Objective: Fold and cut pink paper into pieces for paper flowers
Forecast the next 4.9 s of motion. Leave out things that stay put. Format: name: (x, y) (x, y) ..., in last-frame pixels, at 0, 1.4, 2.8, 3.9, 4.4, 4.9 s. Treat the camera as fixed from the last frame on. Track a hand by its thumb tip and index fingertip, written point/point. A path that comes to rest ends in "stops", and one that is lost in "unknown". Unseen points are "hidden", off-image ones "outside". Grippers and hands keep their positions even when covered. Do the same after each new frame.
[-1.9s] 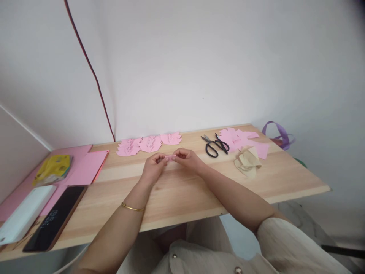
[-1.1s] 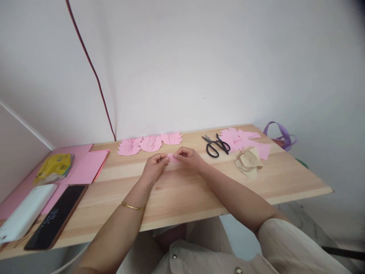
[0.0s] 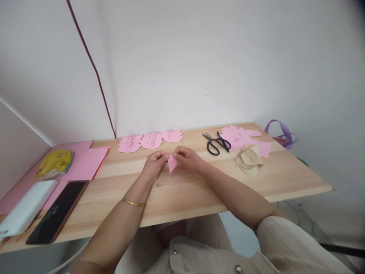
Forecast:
folded pink paper strip: (172, 163) (172, 158) (171, 150) (169, 153) stops

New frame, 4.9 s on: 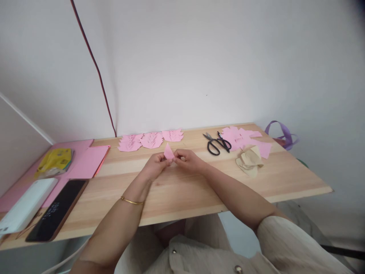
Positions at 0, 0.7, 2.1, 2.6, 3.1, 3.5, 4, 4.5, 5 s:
left hand: (174, 160)/(174, 159) (169, 155)/(168, 157) (168, 153)/(170, 156) (172, 158)/(172, 154) stops
right hand: (174, 160)/(176, 163) (174, 158)/(179, 160) (175, 156)/(175, 159) (176, 156)/(171, 156) (174, 157)/(174, 157) (175, 155)/(176, 158) (177, 152)/(178, 154) (176, 162)/(171, 159) (175, 155)/(175, 155)

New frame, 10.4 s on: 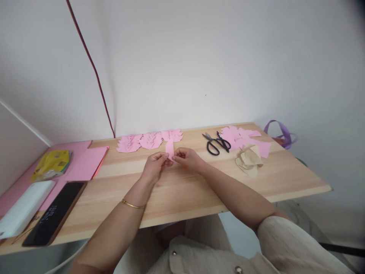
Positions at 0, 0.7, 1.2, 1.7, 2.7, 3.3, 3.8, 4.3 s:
folded pink paper strip: (170, 150) (172, 151) (172, 151) (172, 151) (173, 152) (174, 156) (173, 162) (172, 161)
left hand: (170, 154)/(169, 157) (174, 158)/(172, 161) (176, 161)/(173, 165) (173, 157)/(171, 161) (169, 154)/(169, 157) (171, 157)/(172, 158) (170, 157)/(170, 159) (168, 155)/(168, 159)
right hand: (172, 158)/(176, 159) (173, 157)/(178, 158) (174, 156)/(178, 158) (174, 156)/(178, 158) (172, 158)/(177, 160) (173, 156)/(173, 152) (173, 160)/(172, 158) (174, 160)/(174, 158)

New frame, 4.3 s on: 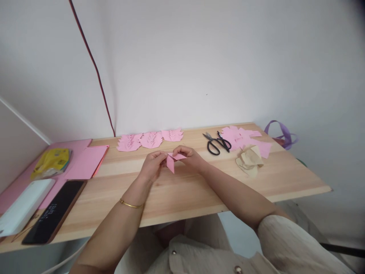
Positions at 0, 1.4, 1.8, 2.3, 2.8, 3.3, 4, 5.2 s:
folded pink paper strip: (172, 161) (174, 165) (172, 155) (172, 150) (172, 151) stops
left hand: (169, 154)/(169, 158) (174, 158)/(172, 162) (167, 151)/(165, 155) (172, 154)/(170, 155) (173, 156)/(170, 160) (176, 159)/(175, 161) stops
right hand: (174, 159)/(175, 157) (175, 158)/(179, 161) (177, 148)/(178, 154) (176, 153)/(176, 153) (177, 149)/(176, 151) (174, 155)/(176, 158) (175, 151)/(178, 158) (175, 155)/(176, 158)

